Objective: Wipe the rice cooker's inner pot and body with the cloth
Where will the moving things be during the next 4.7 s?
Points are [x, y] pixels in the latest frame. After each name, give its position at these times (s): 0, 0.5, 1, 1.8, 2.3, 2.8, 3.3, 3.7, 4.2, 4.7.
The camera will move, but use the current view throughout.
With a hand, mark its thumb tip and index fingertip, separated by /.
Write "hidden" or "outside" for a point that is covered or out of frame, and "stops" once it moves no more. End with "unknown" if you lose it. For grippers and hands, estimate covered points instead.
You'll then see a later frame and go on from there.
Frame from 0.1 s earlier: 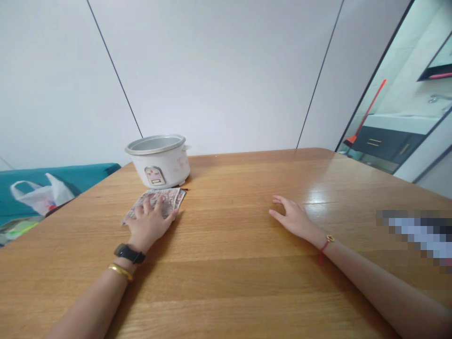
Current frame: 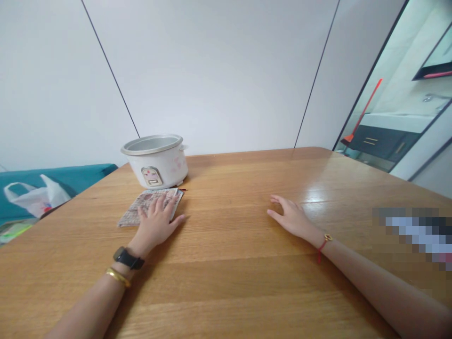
left hand: [183, 214]/[176, 197] [197, 225]/[196, 211] [198, 226]/[197, 208] [198, 227]/[197, 211] [198, 227]/[196, 211] [198, 227]/[196, 211] [199, 228]/[197, 211] [200, 227]/[199, 208] stops
right hand: [270, 210]/[270, 197] [272, 205]/[275, 190] [270, 210]/[269, 197] [270, 209]/[267, 206] [269, 210]/[267, 208] [270, 211]/[267, 209] [269, 213]/[266, 207] [261, 221]/[264, 202] stops

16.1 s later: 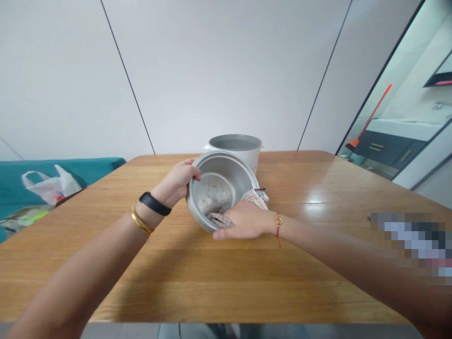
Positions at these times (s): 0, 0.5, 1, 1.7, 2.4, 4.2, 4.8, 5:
metal inner pot: [222, 190] [221, 198] [229, 196] [233, 206] [225, 195] [232, 196] stops
patterned checked cloth: [242, 207] [226, 224] [254, 199] [246, 162] [225, 201] [291, 183] [279, 176] [275, 174]
left hand: [201, 176]/[207, 165] [201, 214]/[193, 199] [210, 199]/[206, 188] [204, 208]/[202, 189] [208, 195]/[204, 179] [215, 195]/[210, 210] [197, 197]/[198, 208] [187, 188]/[192, 191]
right hand: [217, 237]/[228, 228] [201, 261]/[207, 234] [255, 233]/[252, 228] [232, 199]/[229, 199] [214, 224]/[201, 221] [294, 185]/[288, 169] unknown

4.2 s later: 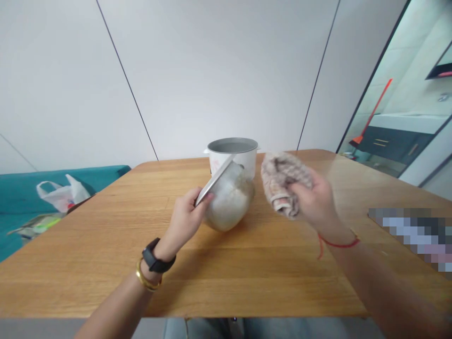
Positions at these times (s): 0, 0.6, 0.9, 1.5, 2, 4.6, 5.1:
metal inner pot: [227, 196] [225, 198] [224, 196] [214, 179] [206, 197] [302, 167] [298, 163]
patterned checked cloth: [284, 182] [273, 176] [270, 174] [256, 207] [226, 167] [246, 240] [246, 240]
left hand: [211, 195]/[208, 209] [194, 197]/[195, 208] [185, 190]/[190, 192] [187, 197]/[199, 188] [195, 198]/[201, 195] [206, 216]/[210, 205] [217, 146]/[214, 154]

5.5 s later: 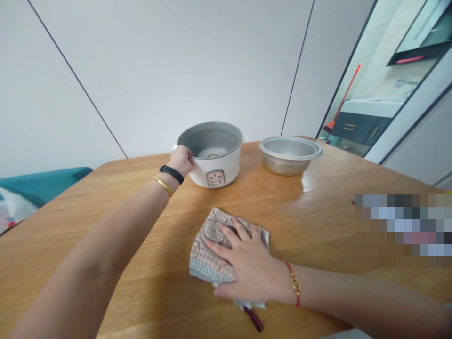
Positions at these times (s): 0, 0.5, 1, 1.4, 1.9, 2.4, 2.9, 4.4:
white rice cooker body: [210, 156] [154, 196] [155, 218] [152, 213] [160, 213] [167, 206] [170, 212] [165, 195]
patterned checked cloth: [226, 252] [244, 174] [212, 215] [213, 214] [205, 131] [189, 223] [179, 126] [242, 185]
left hand: [195, 144]/[189, 143] [147, 186]/[139, 158] [159, 197]/[157, 152] [154, 193]/[155, 150] [160, 193]/[163, 152] [164, 184]/[160, 149] [163, 172]/[155, 149] [158, 182]/[153, 146]
right hand: [216, 291]/[206, 239] [255, 192]/[242, 173] [192, 221]/[200, 222] [204, 222]/[213, 220] [207, 190]/[205, 182] [169, 215]/[174, 228] [180, 164]/[171, 128] [246, 193]/[239, 196]

